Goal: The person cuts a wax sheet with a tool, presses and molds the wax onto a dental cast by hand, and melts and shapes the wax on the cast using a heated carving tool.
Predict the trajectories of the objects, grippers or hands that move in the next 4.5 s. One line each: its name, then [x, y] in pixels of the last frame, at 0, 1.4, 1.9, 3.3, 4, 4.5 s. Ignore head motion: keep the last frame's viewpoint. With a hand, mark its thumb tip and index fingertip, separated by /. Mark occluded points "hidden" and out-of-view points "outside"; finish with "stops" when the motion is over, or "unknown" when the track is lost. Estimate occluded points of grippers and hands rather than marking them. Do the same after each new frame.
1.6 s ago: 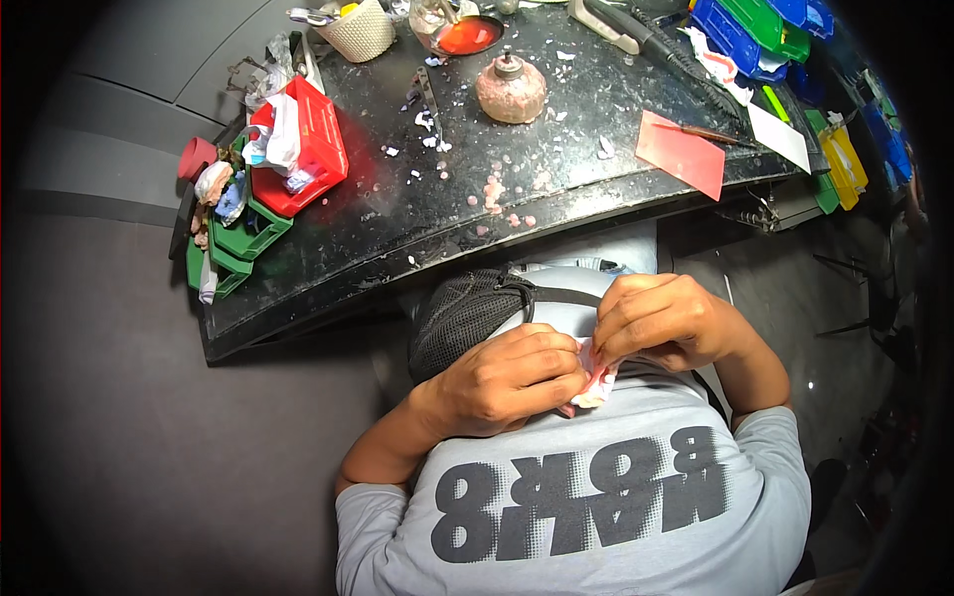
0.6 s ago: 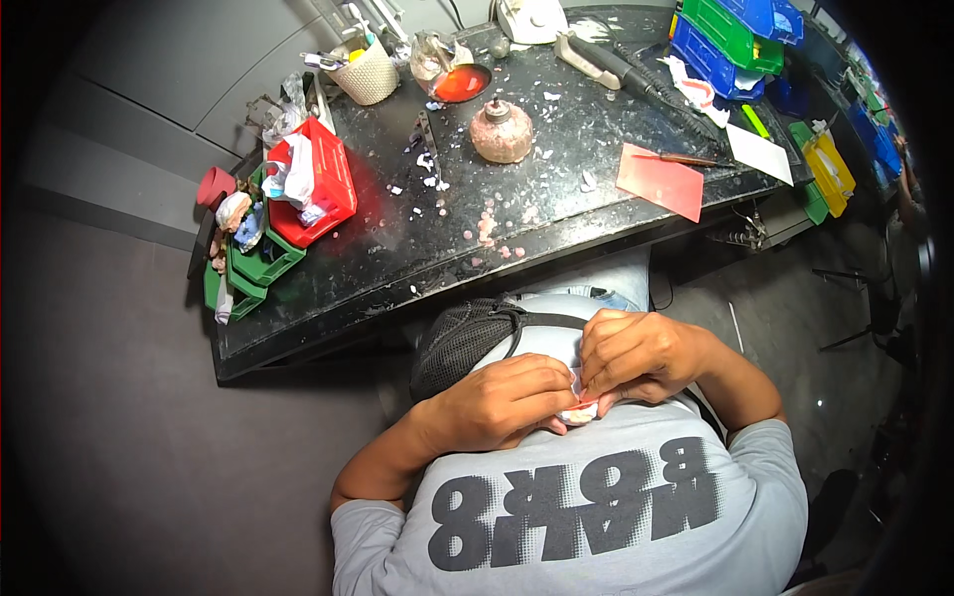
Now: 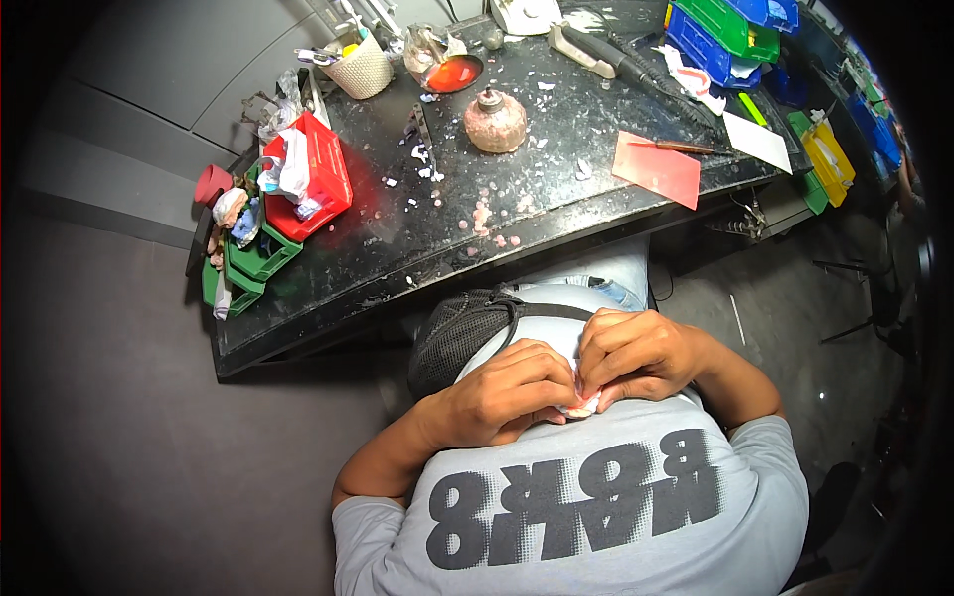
white dental cast with pink wax: [580, 398] [577, 395] [575, 308] [545, 249] [558, 259] [561, 259]
left hand: [563, 422]/[578, 401] [561, 410]/[570, 396] [573, 350]/[577, 341] [555, 258]/[542, 230] [561, 270]/[544, 234] [560, 274]/[543, 235]
right hand: [601, 407]/[588, 393] [606, 413]/[591, 389] [585, 314]/[569, 276] [566, 255]/[557, 220] [573, 253]/[555, 234] [570, 257]/[557, 246]

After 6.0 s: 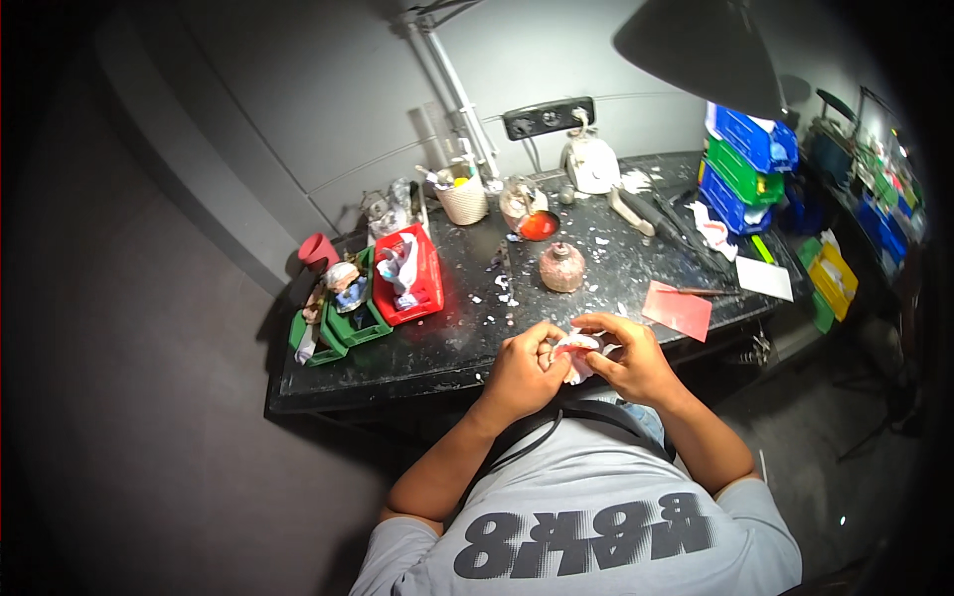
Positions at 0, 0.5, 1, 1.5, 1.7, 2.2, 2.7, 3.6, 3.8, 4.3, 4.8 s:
white dental cast with pink wax: [577, 356] [555, 319] [549, 321] [550, 323] stops
left hand: [565, 349]/[564, 339] [544, 312]/[545, 298] [539, 314]/[536, 298] [540, 314]/[538, 302] [542, 312]/[540, 303] [545, 307]/[544, 306] [546, 316]/[540, 302] [551, 320]/[545, 310] stops
right hand: [584, 350]/[577, 319] [559, 314]/[555, 299] [550, 319]/[552, 301] [553, 317]/[553, 306] [555, 316]/[555, 305] [555, 319]/[556, 308] [560, 310]/[559, 304] [557, 309]/[554, 310] [557, 309]/[554, 311] [559, 314]/[556, 315] [556, 327]/[551, 309]

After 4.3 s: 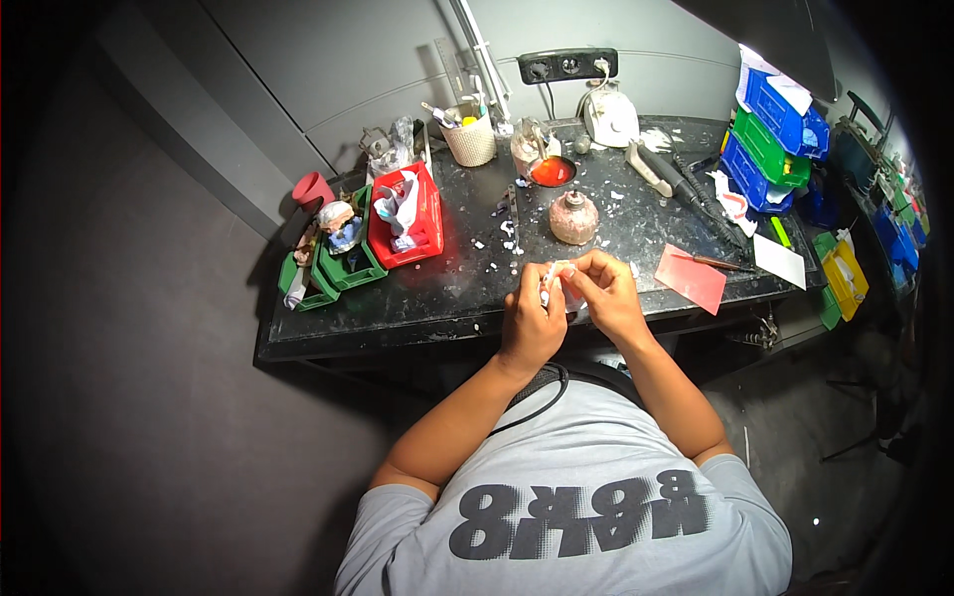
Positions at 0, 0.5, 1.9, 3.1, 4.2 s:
right hand: [565, 268]/[562, 269] [562, 281]/[557, 262] [561, 288]/[554, 263] [565, 275]/[552, 259] [560, 291]/[548, 261]

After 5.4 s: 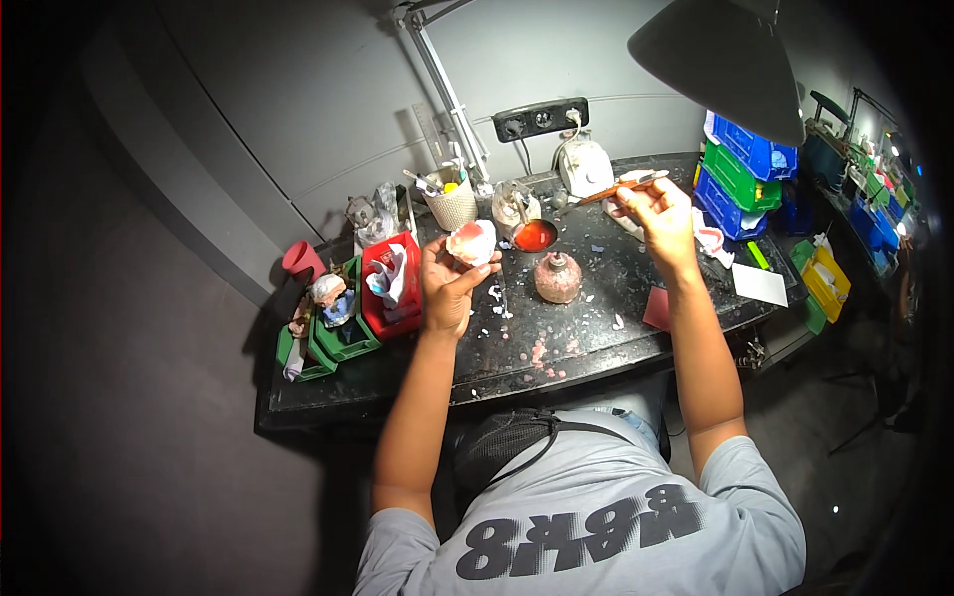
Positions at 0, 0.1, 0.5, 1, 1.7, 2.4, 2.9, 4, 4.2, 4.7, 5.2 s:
white dental cast with pink wax: [471, 244] [472, 240] [479, 255] [495, 282] [512, 293] [522, 294] [531, 297] [539, 303] [539, 303] [535, 298] [531, 295]
wooden-handled wax carving tool: [611, 191] [606, 199] [599, 218] [629, 228] hidden hidden hidden [572, 266] [572, 266] [572, 266] [590, 251]
left hand: [484, 263]/[455, 231] [486, 259]/[457, 228] [495, 273]/[464, 237] [518, 299]/[492, 251] [536, 311]/[512, 267] [538, 315]/[519, 271] [549, 320]/[529, 279] [558, 321]/[537, 281] [557, 321]/[536, 280] [553, 319]/[533, 276] [548, 313]/[526, 272]
right hand: [622, 187]/[621, 176] [613, 197]/[613, 188] [608, 214]/[608, 201] [638, 221]/[638, 212] unknown

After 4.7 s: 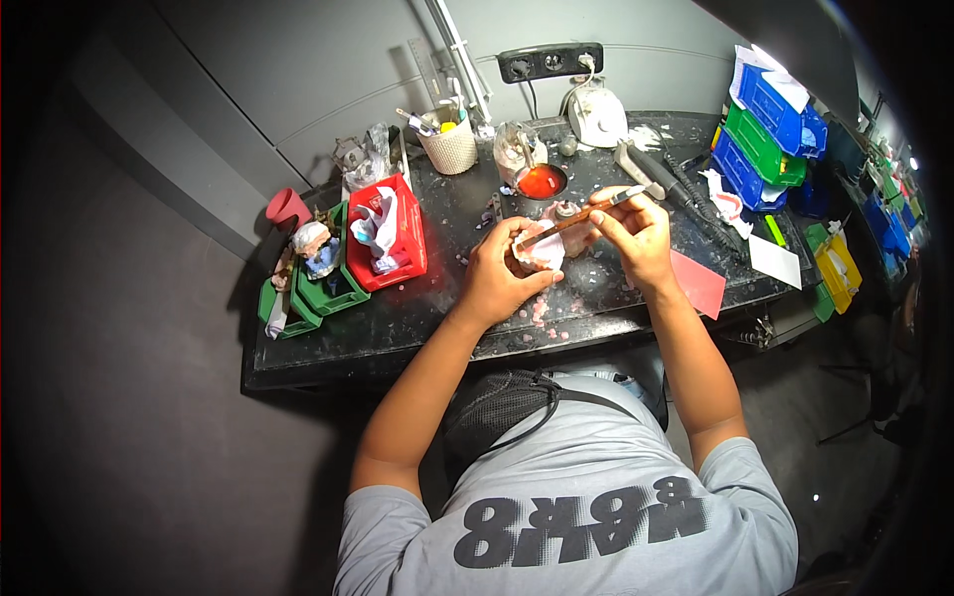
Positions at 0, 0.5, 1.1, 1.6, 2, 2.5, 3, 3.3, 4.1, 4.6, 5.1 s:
white dental cast with pink wax: [538, 249] [533, 245] [529, 241] [528, 240] [523, 237] [522, 237] [529, 240] [531, 242] [529, 239] [528, 238] [538, 235]
wooden-handled wax carving tool: [583, 216] [603, 201] [624, 174] [639, 185] [637, 187] [636, 188] [587, 208] [583, 212] [586, 209] [637, 193] [636, 190]
left hand: [557, 273]/[536, 224] [551, 266]/[529, 220] [545, 262]/[524, 218] [545, 263]/[522, 217] [538, 258]/[515, 211] [540, 258]/[514, 211] [547, 263]/[522, 213] [549, 264]/[523, 214] unknown
right hand: [595, 213]/[594, 196] [618, 196]/[618, 182] [638, 173]/[639, 160] [654, 179]/[652, 170] [651, 181]/[650, 171] [647, 183]/[647, 172] [602, 203]/[604, 188] [597, 209]/[599, 193] [599, 209]/[602, 194] [649, 184]/[647, 177] [649, 182]/[651, 174]

